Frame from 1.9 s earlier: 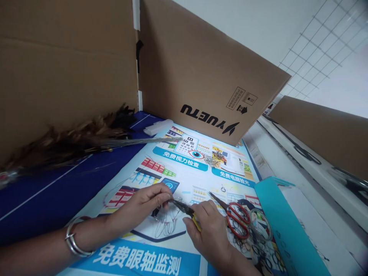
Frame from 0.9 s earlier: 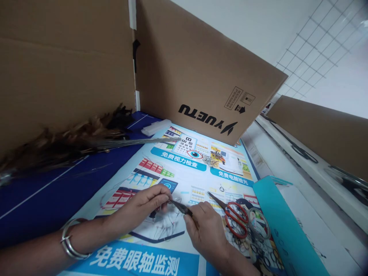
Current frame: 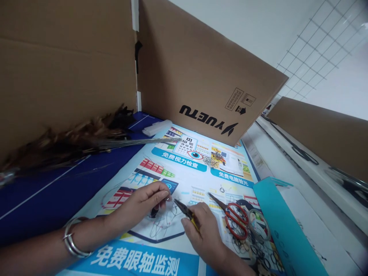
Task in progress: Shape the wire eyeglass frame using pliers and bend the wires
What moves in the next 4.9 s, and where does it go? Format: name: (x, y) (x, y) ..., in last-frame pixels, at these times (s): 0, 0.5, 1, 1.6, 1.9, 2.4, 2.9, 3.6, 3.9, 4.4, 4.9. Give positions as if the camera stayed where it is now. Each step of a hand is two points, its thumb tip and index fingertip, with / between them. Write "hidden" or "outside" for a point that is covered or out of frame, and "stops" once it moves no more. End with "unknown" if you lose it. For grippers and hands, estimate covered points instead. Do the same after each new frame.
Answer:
left hand: (170, 190)/(167, 199) (170, 194)/(167, 203) (169, 190)/(166, 200) (166, 193)/(167, 202) (167, 194)/(168, 203) (167, 194)/(167, 204) (169, 193)/(170, 199) (170, 197)/(167, 197) stops
right hand: (186, 218)/(186, 216) (180, 224)/(181, 218) (182, 222)/(183, 217) (184, 218)/(186, 212) (184, 219)/(186, 213) (184, 219)/(185, 214) (187, 216)/(187, 213) (189, 213)/(189, 212) (188, 213)/(189, 212) (188, 214)/(189, 210) (184, 217)/(186, 213)

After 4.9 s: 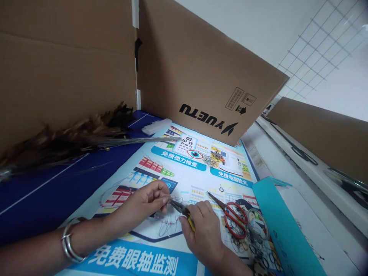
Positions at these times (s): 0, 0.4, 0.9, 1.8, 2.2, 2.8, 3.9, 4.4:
right hand: (183, 216)/(186, 212) (183, 215)/(186, 210) (183, 214)/(187, 213) (188, 212)/(192, 211) (187, 213)/(191, 212) (189, 212)/(193, 214) (189, 211)/(191, 211) (185, 213)/(189, 212)

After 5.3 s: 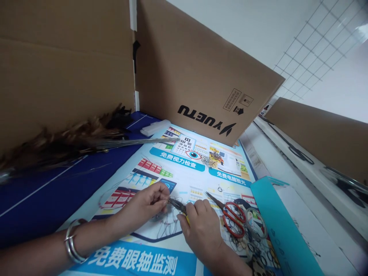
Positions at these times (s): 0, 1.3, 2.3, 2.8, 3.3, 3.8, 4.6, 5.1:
yellow-handled needle-nose pliers: (184, 209) (190, 207) (197, 199) (196, 201) (196, 200) (197, 200) (194, 206) (191, 207)
thin wire eyeglass frame: (167, 211) (170, 205) (178, 213) (178, 215) (177, 216) (177, 216) (167, 207) (167, 207)
left hand: (169, 200)/(167, 197) (171, 195)/(165, 193) (175, 211)/(172, 203) (174, 207)/(171, 214) (172, 207)/(169, 214) (170, 207)/(169, 213) (163, 189)/(161, 195) (163, 191)/(161, 195)
right hand: (182, 214)/(186, 211) (186, 213)/(188, 210) (188, 208)/(191, 204) (187, 208)/(190, 204) (188, 208)/(190, 204) (189, 207)/(190, 205) (192, 213)/(197, 209) (190, 213)/(194, 208)

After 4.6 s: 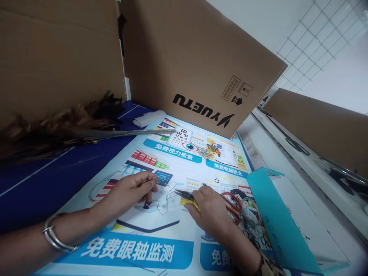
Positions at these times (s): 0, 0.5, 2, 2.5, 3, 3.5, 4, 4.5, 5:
thin wire eyeglass frame: (163, 199) (162, 199) (164, 198) (165, 200) (164, 203) (164, 211) (167, 203) stops
left hand: (158, 181)/(156, 187) (158, 183)/(156, 187) (162, 187)/(161, 192) (163, 189)/(168, 191) (161, 193)/(164, 196) (164, 202)/(163, 210) (163, 190)/(165, 194) (165, 190)/(162, 195) (166, 191)/(161, 196)
right hand: (188, 203)/(193, 200) (186, 203)/(191, 199) (188, 196)/(192, 193) (185, 199)/(189, 196) (186, 203)/(188, 199) (183, 208)/(187, 211) (188, 197)/(188, 199) (186, 198)/(187, 195) (186, 198)/(189, 195)

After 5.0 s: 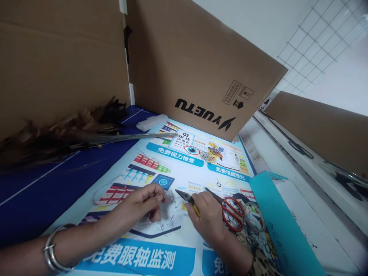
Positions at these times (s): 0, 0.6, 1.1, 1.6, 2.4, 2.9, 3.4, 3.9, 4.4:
yellow-handled needle-nose pliers: (191, 201) (189, 202) (189, 201) (187, 203) (188, 204) (188, 204) (186, 204) (185, 204) (183, 203)
thin wire eyeglass frame: (169, 207) (170, 208) (172, 210) (172, 214) (170, 213) (170, 213) (169, 212) (168, 209) (166, 209)
left hand: (168, 195)/(163, 200) (170, 197)/(164, 203) (175, 197)/(169, 204) (176, 203)/(167, 208) (176, 200)/(171, 207) (174, 196)/(168, 207) (173, 196)/(167, 205) (171, 193)/(167, 201) (168, 192)/(165, 199)
right hand: (188, 202)/(190, 199) (186, 203)/(188, 202) (186, 203)/(189, 204) (185, 204)/(189, 206) (185, 204)/(188, 204) (185, 204)/(189, 205) (184, 205)/(187, 206) (182, 206)/(183, 204) (181, 206)/(182, 205)

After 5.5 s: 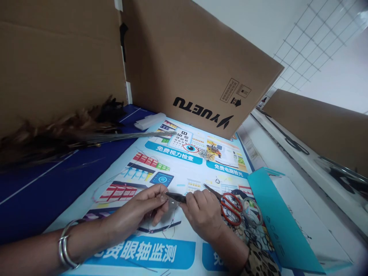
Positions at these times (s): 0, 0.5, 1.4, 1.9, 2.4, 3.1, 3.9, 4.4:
left hand: (170, 196)/(165, 202) (170, 197)/(168, 201) (170, 195)/(167, 201) (171, 192)/(167, 199) (170, 199)/(165, 202) (172, 206)/(165, 209) (169, 195)/(168, 205) (169, 192)/(164, 204)
right hand: (182, 202)/(187, 197) (182, 204)/(188, 196) (183, 201)/(189, 196) (183, 201)/(188, 200) (183, 202)/(187, 200) (187, 207)/(188, 202) (187, 204)/(190, 204) (185, 205)/(189, 205)

